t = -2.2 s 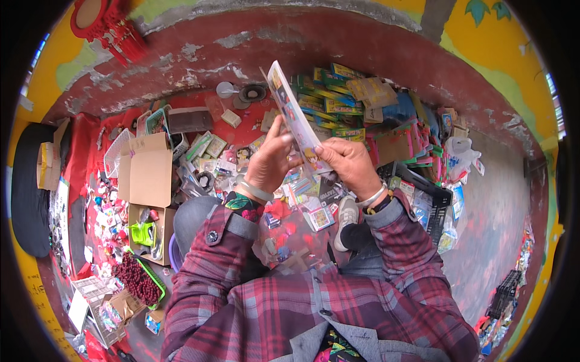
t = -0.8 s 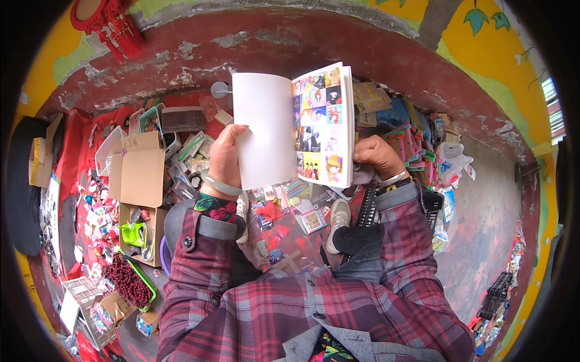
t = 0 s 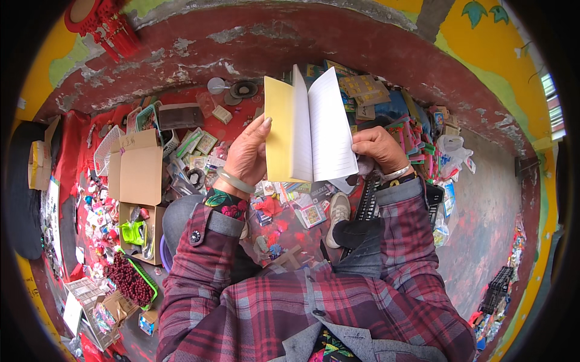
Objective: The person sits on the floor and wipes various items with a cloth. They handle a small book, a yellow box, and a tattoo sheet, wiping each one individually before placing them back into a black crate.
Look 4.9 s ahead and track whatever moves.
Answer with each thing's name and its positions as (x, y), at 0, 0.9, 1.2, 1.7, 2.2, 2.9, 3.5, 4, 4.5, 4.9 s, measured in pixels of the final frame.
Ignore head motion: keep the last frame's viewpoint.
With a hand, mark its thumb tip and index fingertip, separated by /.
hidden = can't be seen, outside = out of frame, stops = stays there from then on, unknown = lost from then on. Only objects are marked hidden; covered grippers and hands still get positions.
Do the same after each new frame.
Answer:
notebook with illustrated cover: (308, 127) (290, 117) (300, 122) (306, 133) (305, 135) (305, 135) (358, 95) (326, 143) (285, 99) (317, 92)
grey cloth: (364, 166) (366, 154) (368, 158) (360, 166) (352, 170) (349, 171) (360, 146) (355, 173) (314, 183) (388, 219)
left hand: (268, 122)/(281, 113) (236, 116)/(242, 97) (242, 119)/(250, 103) (261, 130)/(271, 118) (260, 130)/(270, 119) (261, 126)/(269, 112) (273, 144)/(274, 113) (276, 137)/(287, 129) (246, 116)/(249, 99) (256, 109)/(263, 93)
right hand: (353, 146)/(349, 150) (357, 130)/(352, 134) (361, 132)/(356, 132) (346, 144)/(340, 145) (337, 148)/(333, 152) (332, 144)/(331, 147) (355, 128)/(350, 123) (337, 153)/(325, 144) (306, 145)/(293, 136) (312, 136)/(317, 128)

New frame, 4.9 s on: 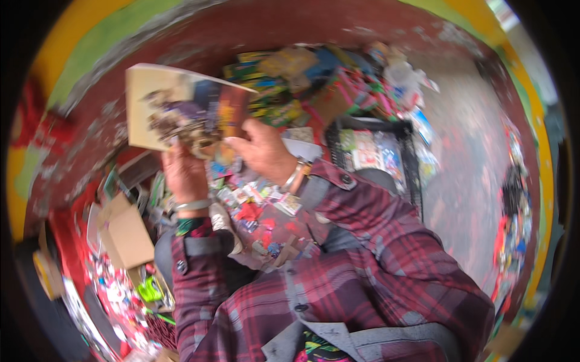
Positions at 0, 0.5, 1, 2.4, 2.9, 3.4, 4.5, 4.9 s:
notebook with illustrated cover: (186, 110) (418, 131) (387, 160) hidden (379, 143) stops
grey cloth: (350, 181) (417, 180) (381, 190) hidden hidden hidden hidden (280, 178)
yellow packet with white back: (302, 150) (302, 150) (302, 150) (302, 150) (288, 160) (274, 143) (231, 142) (231, 149)
left hand: (171, 143)/(173, 126) (192, 150)/(205, 137) (219, 145)/(230, 143) (197, 141)/(211, 148) (184, 155)/(201, 162) (193, 157)/(206, 162) (187, 150)/(198, 147) (156, 147)/(173, 142)
right hand: (229, 141)/(231, 131) (428, 160)/(432, 149) (393, 176)/(393, 173) (297, 126)/(295, 124) (305, 153)/(302, 149) (296, 138)/(296, 135) (278, 124)/(268, 117) (260, 158)/(261, 159)

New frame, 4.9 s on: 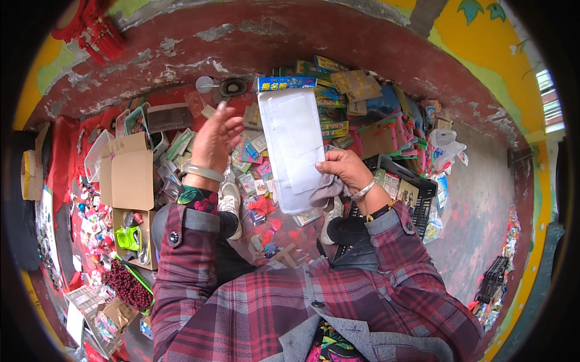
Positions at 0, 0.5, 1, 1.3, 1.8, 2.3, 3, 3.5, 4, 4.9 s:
grey cloth: (328, 192) (327, 188) (332, 187) (333, 185) (336, 178) (337, 174) (339, 166) (331, 173) (337, 171) (326, 195)
yellow packet with white back: (293, 145) (290, 144) (298, 164) (298, 165) (302, 155) (308, 144) (337, 130) (321, 122) (330, 128) (280, 131)
left hand: (221, 108)/(238, 111) (274, 141)/(282, 139) (286, 159)/(291, 156) (283, 155)/(292, 154) (282, 156)/(295, 146) (286, 166)/(294, 144) (275, 154)/(283, 137) (276, 151)/(286, 130) (293, 159)/(275, 120) (280, 137)/(284, 138)
right hand: (318, 165)/(316, 166) (316, 161)/(312, 165) (318, 156)/(311, 159) (320, 152)/(310, 156) (329, 139)/(323, 141) (333, 137)/(327, 138) (336, 143)/(332, 133) (340, 141)/(332, 136) (342, 135)/(336, 131) (308, 171)/(302, 172)

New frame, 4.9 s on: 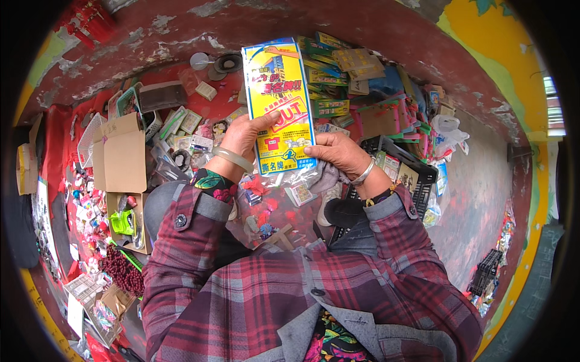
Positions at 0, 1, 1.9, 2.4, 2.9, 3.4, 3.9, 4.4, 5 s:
grey cloth: (326, 176) (310, 171) (313, 163) (323, 162) (323, 155) (320, 160) stops
yellow packet with white back: (278, 107) (256, 90) (240, 89) (234, 127) (243, 96) (254, 92) (250, 92) (254, 93) (257, 93)
left hand: (278, 113)/(282, 113) (242, 92)/(250, 87) (260, 110)/(267, 87) (246, 120)/(265, 121) (273, 121)/(278, 105) (284, 125)/(285, 111) (275, 117)/(278, 107) (282, 123)/(284, 104) (279, 122)/(283, 111)
right hand: (307, 150)/(301, 150) (301, 142)/(297, 144) (319, 138)/(317, 135) (327, 147)/(324, 135) (325, 133)/(324, 136) (323, 132)/(323, 132) (325, 134)/(319, 126) (324, 129)/(323, 128) (325, 127)/(321, 117)

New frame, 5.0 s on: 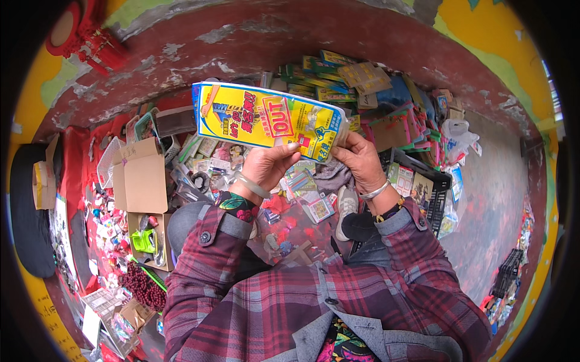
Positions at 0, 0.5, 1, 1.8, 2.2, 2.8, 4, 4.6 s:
grey cloth: (332, 177) (331, 177) (330, 175) hidden hidden hidden (428, 176) (290, 241)
yellow packet with white back: (268, 119) (273, 121) (276, 122) (285, 118) (297, 133) (333, 92) (456, 187) (456, 187)
left hand: (290, 145)/(294, 134) (294, 144)/(296, 132) (302, 148)/(304, 132) (294, 169)/(297, 154) (284, 184)/(293, 157) (298, 150)/(304, 137) (282, 134)/(287, 139) (246, 156)/(249, 167)
right hand: (333, 147)/(330, 137) (334, 148)/(330, 140) (338, 144)/(332, 140) (340, 161)/(339, 151) (322, 179)/(317, 174) (332, 135)/(333, 133) (431, 169)/(432, 152) (312, 257)/(302, 253)

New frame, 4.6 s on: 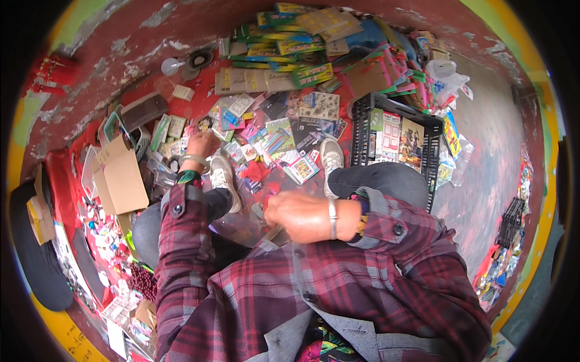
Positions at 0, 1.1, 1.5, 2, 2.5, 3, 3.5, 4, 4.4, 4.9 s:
grey cloth: (261, 212) (340, 147) (340, 144) (364, 131) (367, 107) (280, 68) (263, 40) (235, 71) (297, 35) (223, 83)
black tattoo sheet pack: (303, 132) (303, 132) (293, 134) (246, 82) (258, 105) (227, 130) (244, 127) (275, 141) (285, 135) (265, 116)
left hand: (212, 128)/(217, 138) (261, 124)/(260, 124) (262, 124)/(259, 127) (206, 90)/(204, 80) (196, 98)/(204, 88) (183, 82)/(215, 54) (202, 86)/(247, 60) (226, 94)/(257, 71) (250, 108)/(263, 98) (196, 93)/(218, 69)
right hand: (288, 227)/(276, 224) (349, 174)/(334, 161) (352, 172)/(332, 156) (378, 117)/(368, 101) (394, 87)/(386, 74) (329, 51)/(290, 23) (256, 61)/(261, 28) (250, 72)/(248, 39) (319, 33)/(319, 34) (223, 117)/(222, 83)

